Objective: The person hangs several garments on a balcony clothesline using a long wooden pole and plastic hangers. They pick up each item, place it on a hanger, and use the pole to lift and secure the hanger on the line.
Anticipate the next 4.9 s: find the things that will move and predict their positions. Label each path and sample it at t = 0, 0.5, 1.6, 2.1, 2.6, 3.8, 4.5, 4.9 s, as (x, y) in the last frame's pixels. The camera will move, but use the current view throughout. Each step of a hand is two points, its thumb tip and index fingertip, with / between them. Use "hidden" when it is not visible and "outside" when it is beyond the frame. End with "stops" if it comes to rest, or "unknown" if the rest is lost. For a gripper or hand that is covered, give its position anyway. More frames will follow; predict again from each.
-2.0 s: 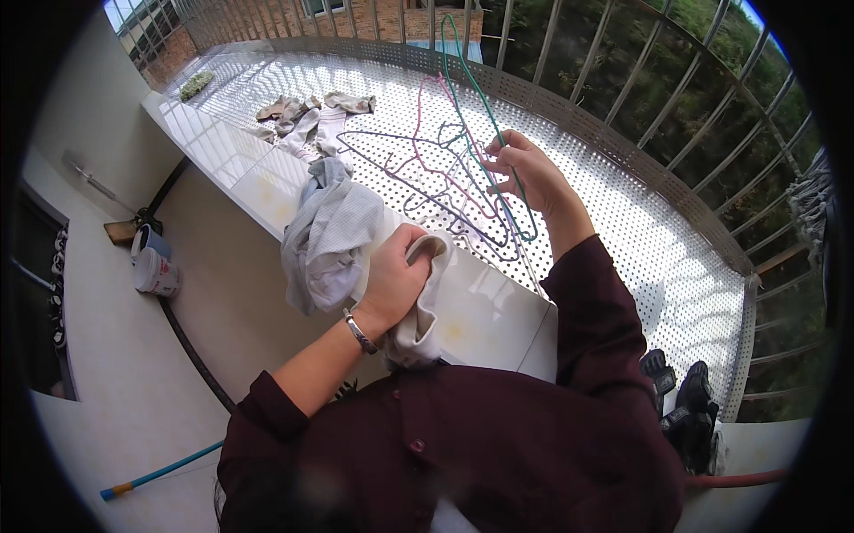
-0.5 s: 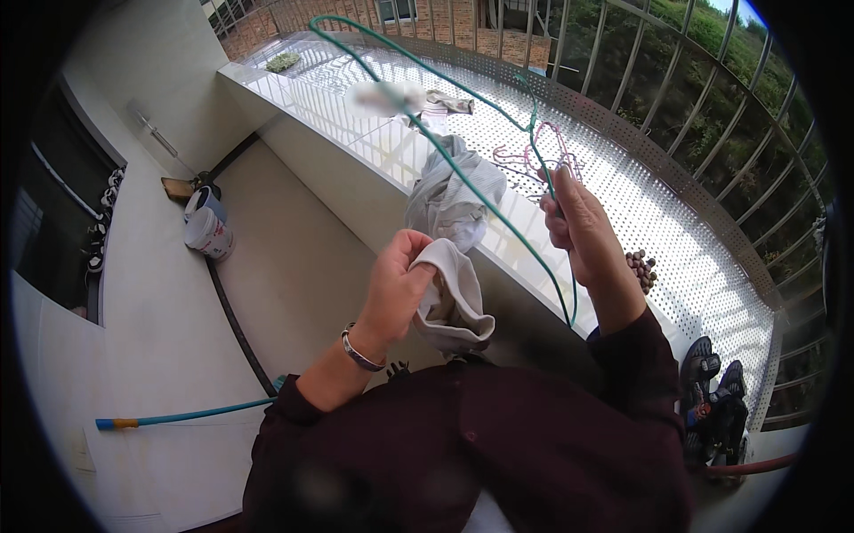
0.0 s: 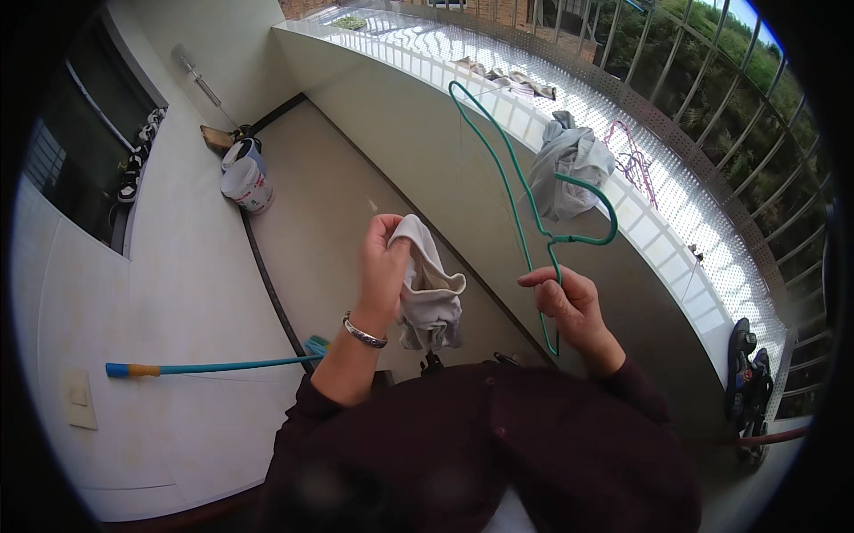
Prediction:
green clothes hanger: (531, 224) (435, 295) (438, 285) (436, 252) (410, 283) (383, 301) (394, 304) (344, 294)
white long-sleeved cartoon shirt: (427, 290) (344, 309) (439, 324) (451, 316) (423, 338) (441, 314) (442, 326) (425, 301)
left hand: (413, 224)/(410, 222) (315, 253)/(310, 249) (403, 265)/(404, 256) (452, 277)/(434, 268) (377, 264)/(373, 271) (380, 300)/(371, 305) (411, 299)/(398, 296) (350, 289)/(343, 291)
right hand: (542, 279)/(523, 274) (460, 289)/(448, 280) (419, 287)/(440, 272) (434, 245)/(450, 242) (457, 306)/(463, 298) (508, 240)/(502, 241) (438, 315)/(446, 290) (494, 266)/(503, 250)

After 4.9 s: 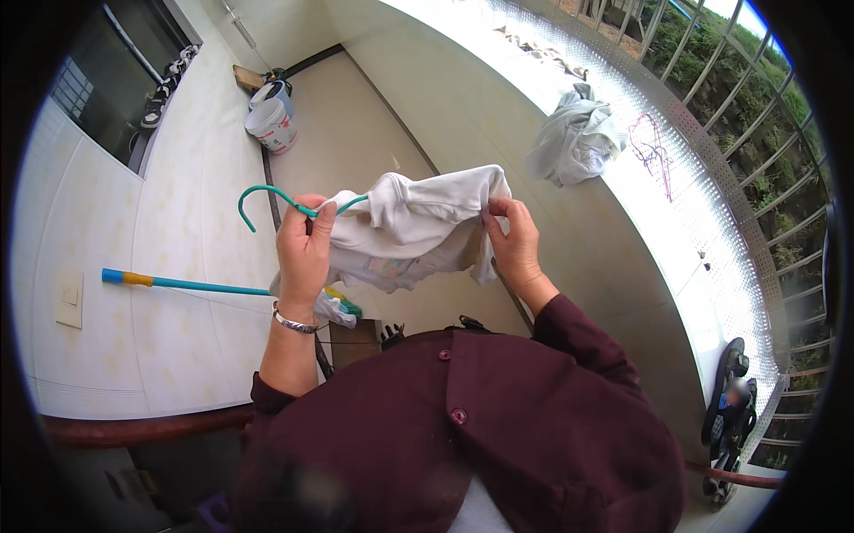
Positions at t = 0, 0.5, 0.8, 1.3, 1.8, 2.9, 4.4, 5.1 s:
green clothes hanger: (327, 211) (334, 225) (341, 224) (365, 217) (451, 153) (442, 191) (677, 366) (754, 230)
white long-sleeved cartoon shirt: (407, 233) (408, 249) (411, 259) (409, 260) (420, 226) (442, 245) (633, 418) (698, 335)
reddish wooden forked pole: (734, 477) (734, 477) (734, 477) (734, 477) (734, 477) (734, 477) (734, 477) (707, 428)
left hand: (332, 206)/(326, 208) (332, 217)/(326, 219) (341, 219)/(335, 219) (380, 225)/(366, 211) (288, 230)/(283, 226) (394, 199)/(389, 196) (658, 348)/(658, 343) (716, 232)/(710, 221)
right hand: (486, 216)/(496, 201) (528, 171)/(530, 168) (516, 179)/(521, 172) (447, 220)/(454, 210) (508, 177)/(515, 174) (518, 205)/(530, 199) (675, 446)/(690, 445) (676, 419)/(689, 425)

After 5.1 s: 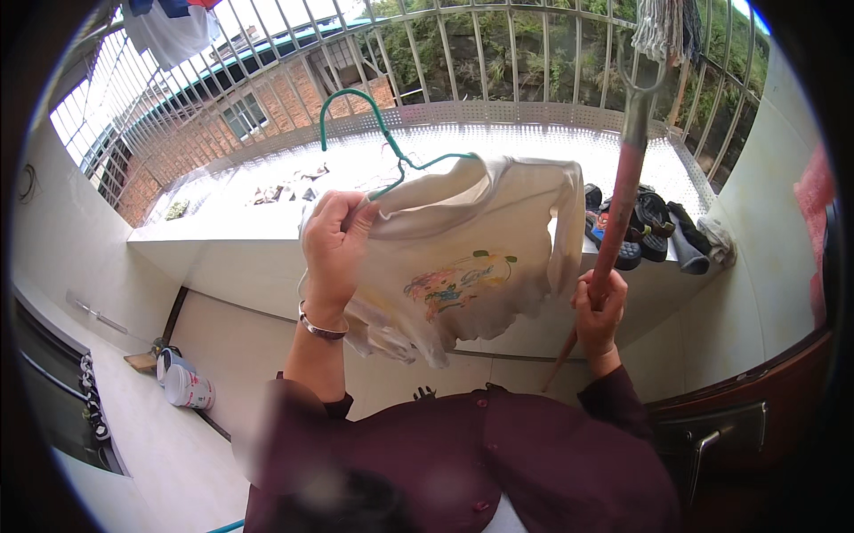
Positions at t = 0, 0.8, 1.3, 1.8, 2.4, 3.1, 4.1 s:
green clothes hanger: (403, 163) (275, 196) (318, 136) hidden hidden hidden hidden
white long-sleeved cartoon shirt: (454, 260) (339, 284) (384, 258) (420, 155) (578, 121) (561, 63) (619, 65)
reddish wooden forked pole: (607, 260) (405, 322) (429, 311) (446, 250) (481, 252) (505, 233) (541, 248)
left hand: (375, 209)/(367, 209) (239, 254)/(236, 260) (274, 224)/(238, 195) (488, 331)/(479, 296) (504, 315)/(499, 302) (503, 323)/(505, 300) (523, 340)/(524, 329)
right hand: (578, 288)/(594, 277) (434, 332)/(429, 322) (455, 313)/(447, 308) (459, 206)/(437, 210) (486, 242)/(474, 203) (495, 242)/(504, 187) (537, 243)/(543, 188)

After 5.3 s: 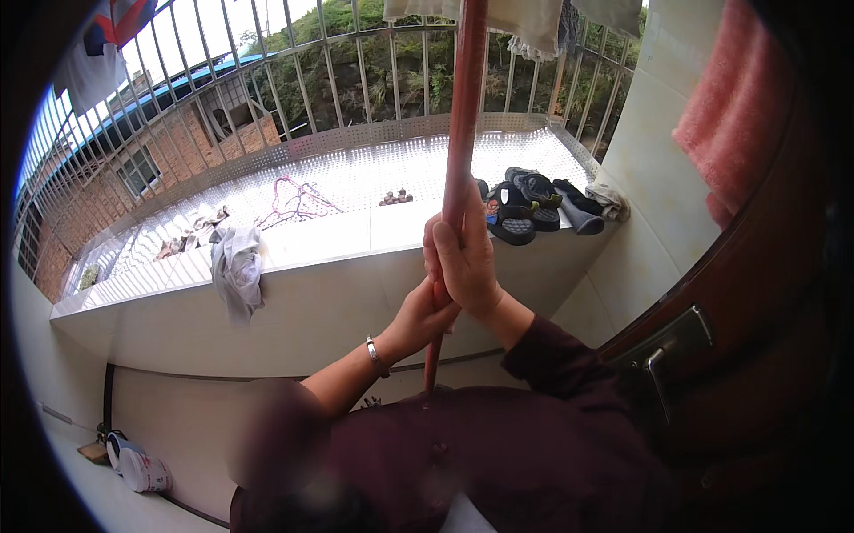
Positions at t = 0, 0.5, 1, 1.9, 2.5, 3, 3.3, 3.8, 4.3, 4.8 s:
white long-sleeved cartoon shirt: (507, 19) (582, 0) outside (590, 6) (643, 28) outside outside outside outside (637, 29)
reddish wooden forked pole: (454, 200) (486, 169) (509, 136) (535, 137) (553, 130) (544, 71) (553, 25) (569, 71) (597, 103) (584, 135)
left hand: (460, 302)/(457, 294) (486, 277)/(482, 258) (498, 265)/(495, 255) (502, 242)/(511, 245) (524, 226)/(532, 231) (524, 171)/(532, 177) (547, 142)/(548, 136) (553, 148)/(560, 153) (570, 178)/(577, 178) (555, 225)/(556, 231)
right hand: (435, 225)/(460, 167) (471, 163)/(495, 110) (507, 133)/(516, 95) (522, 133)/(536, 104) (540, 124)/(554, 96) (536, 85)/(556, 56) (541, 46)/(569, 20) (558, 74)/(586, 47) (583, 107)/(614, 81) (581, 116)/(607, 94)

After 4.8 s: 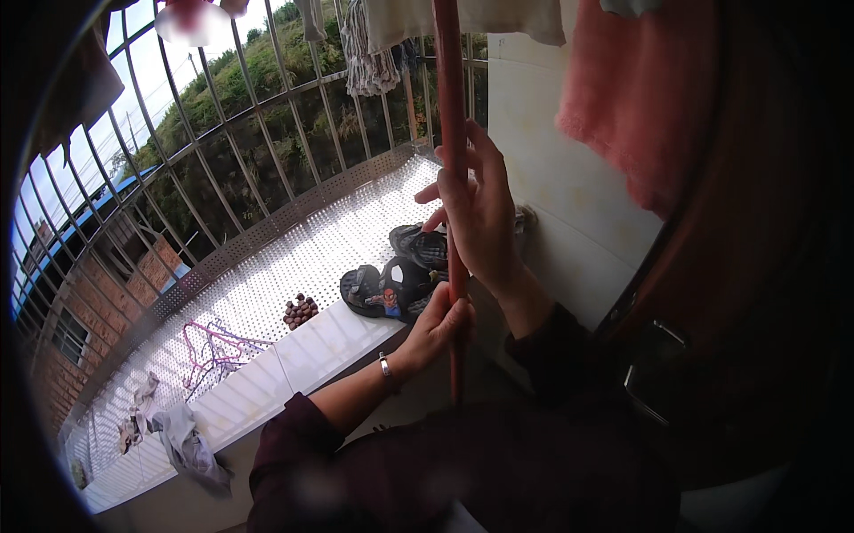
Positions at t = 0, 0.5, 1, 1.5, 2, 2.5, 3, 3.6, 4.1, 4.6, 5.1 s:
white long-sleeved cartoon shirt: (480, 19) outside outside outside hidden hidden hidden hidden hidden hidden hidden
reddish wooden forked pole: (455, 187) (456, 96) (386, 117) (351, 80) (346, 113) (335, 151) (358, 166) (356, 175) (417, 229) (464, 252) (504, 253)
left hand: (463, 300)/(467, 299) (467, 301)/(468, 267) (404, 238)/(419, 225) (395, 189)/(383, 166) (372, 149)/(370, 134) (332, 99)/(347, 116) (371, 164)/(370, 158) (391, 244)/(381, 225) (449, 327)/(437, 295) (478, 304)/(477, 268) (469, 309)/(463, 279)
right hand: (443, 174)/(467, 124) (436, 64)/(463, 18) (368, 103)/(388, 53) (331, 36)/(338, 9) (300, 36)/outside (288, 38)/outside (312, 90)/(327, 65) (320, 120)/(329, 93) (395, 234)/(403, 195) (456, 320)/(458, 307) (486, 265)/(502, 242)

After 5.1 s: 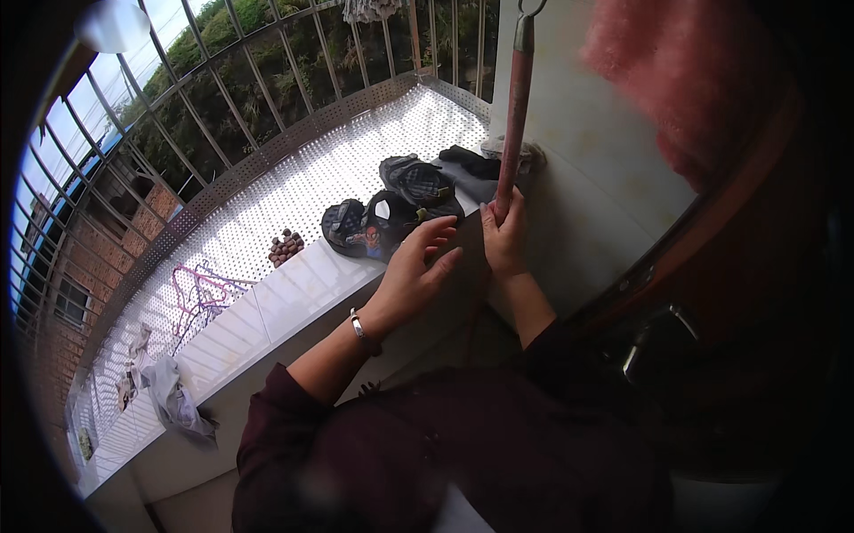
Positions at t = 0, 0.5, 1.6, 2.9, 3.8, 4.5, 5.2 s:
reddish wooden forked pole: (504, 193) (523, 161) stops
light gray ribbed garment: (175, 398) (175, 398) (151, 368) (192, 398) stops
blue-gray underwear: hidden hidden (180, 406) (131, 445) (154, 452) (166, 471) (140, 426)
left hand: (459, 255)/(454, 220) (311, 272)/(305, 258) (177, 409)/(165, 402) (108, 427)/(102, 420) (140, 508)/(138, 495) (131, 473)/(119, 469) (128, 489)/(125, 488)
right hand: (483, 205)/(503, 181) (427, 208)/(429, 185) (105, 285)/(102, 291) (162, 411)/(143, 393) (130, 382)/(129, 383) (156, 446)/(148, 442) (125, 331)/(120, 332)

